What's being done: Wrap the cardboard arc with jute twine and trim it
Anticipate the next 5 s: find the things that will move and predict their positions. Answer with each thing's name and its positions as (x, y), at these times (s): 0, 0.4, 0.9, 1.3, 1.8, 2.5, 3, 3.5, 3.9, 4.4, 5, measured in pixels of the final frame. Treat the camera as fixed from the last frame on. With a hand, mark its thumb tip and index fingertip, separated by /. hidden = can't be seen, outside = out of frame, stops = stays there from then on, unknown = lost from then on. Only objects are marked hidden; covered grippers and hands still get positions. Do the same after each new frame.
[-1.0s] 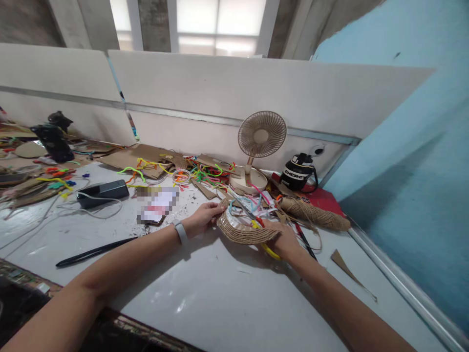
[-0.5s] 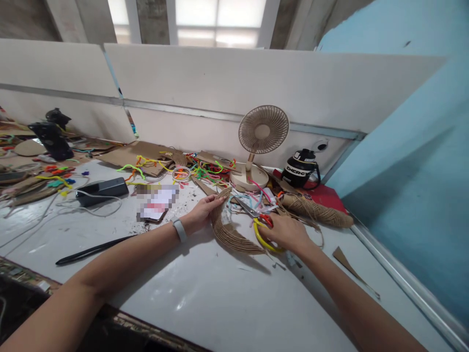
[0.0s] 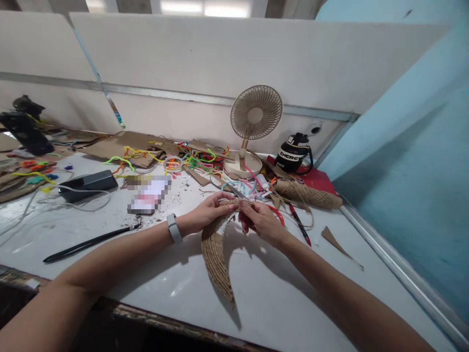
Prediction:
twine-wrapped cardboard arc: (213, 249) (216, 237) (231, 186) (233, 201) (237, 193) (237, 200) (237, 203) (230, 222) (236, 220) (235, 223) (237, 224)
red and yellow handled scissors: (256, 204) (255, 206) (255, 216) (257, 223) (256, 222) (255, 224) (258, 217) (258, 202) (267, 205) stops
left hand: (238, 206)/(235, 201) (232, 195)/(238, 204) (224, 192)/(224, 193) (229, 203)/(230, 205) (222, 188)/(219, 207) (226, 218)/(230, 186) (224, 225)/(229, 185) (213, 229)/(224, 209) (229, 232)/(229, 221) (233, 229)/(233, 207) (221, 226)/(237, 217)
right hand: (239, 199)/(241, 220) (242, 197)/(241, 214) (275, 182)/(255, 199) (244, 200)/(249, 207) (250, 193)/(248, 199) (244, 197)/(244, 205) (243, 200)/(243, 208) (251, 207)/(255, 218) (238, 232)/(243, 218) (238, 233)/(245, 226) (247, 213)/(243, 211)

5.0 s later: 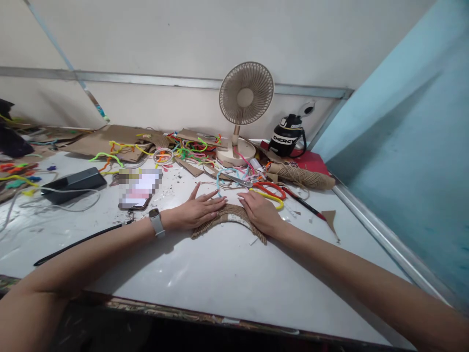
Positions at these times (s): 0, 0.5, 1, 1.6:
twine-wrapped cardboard arc: (232, 211) (234, 212) (234, 200) (242, 205)
left hand: (215, 214)/(231, 205) (218, 230)/(231, 201) (212, 209)/(217, 181) (215, 220)/(226, 186)
right hand: (241, 200)/(237, 198) (245, 195)/(241, 200) (227, 254)/(211, 237) (240, 206)/(234, 198)

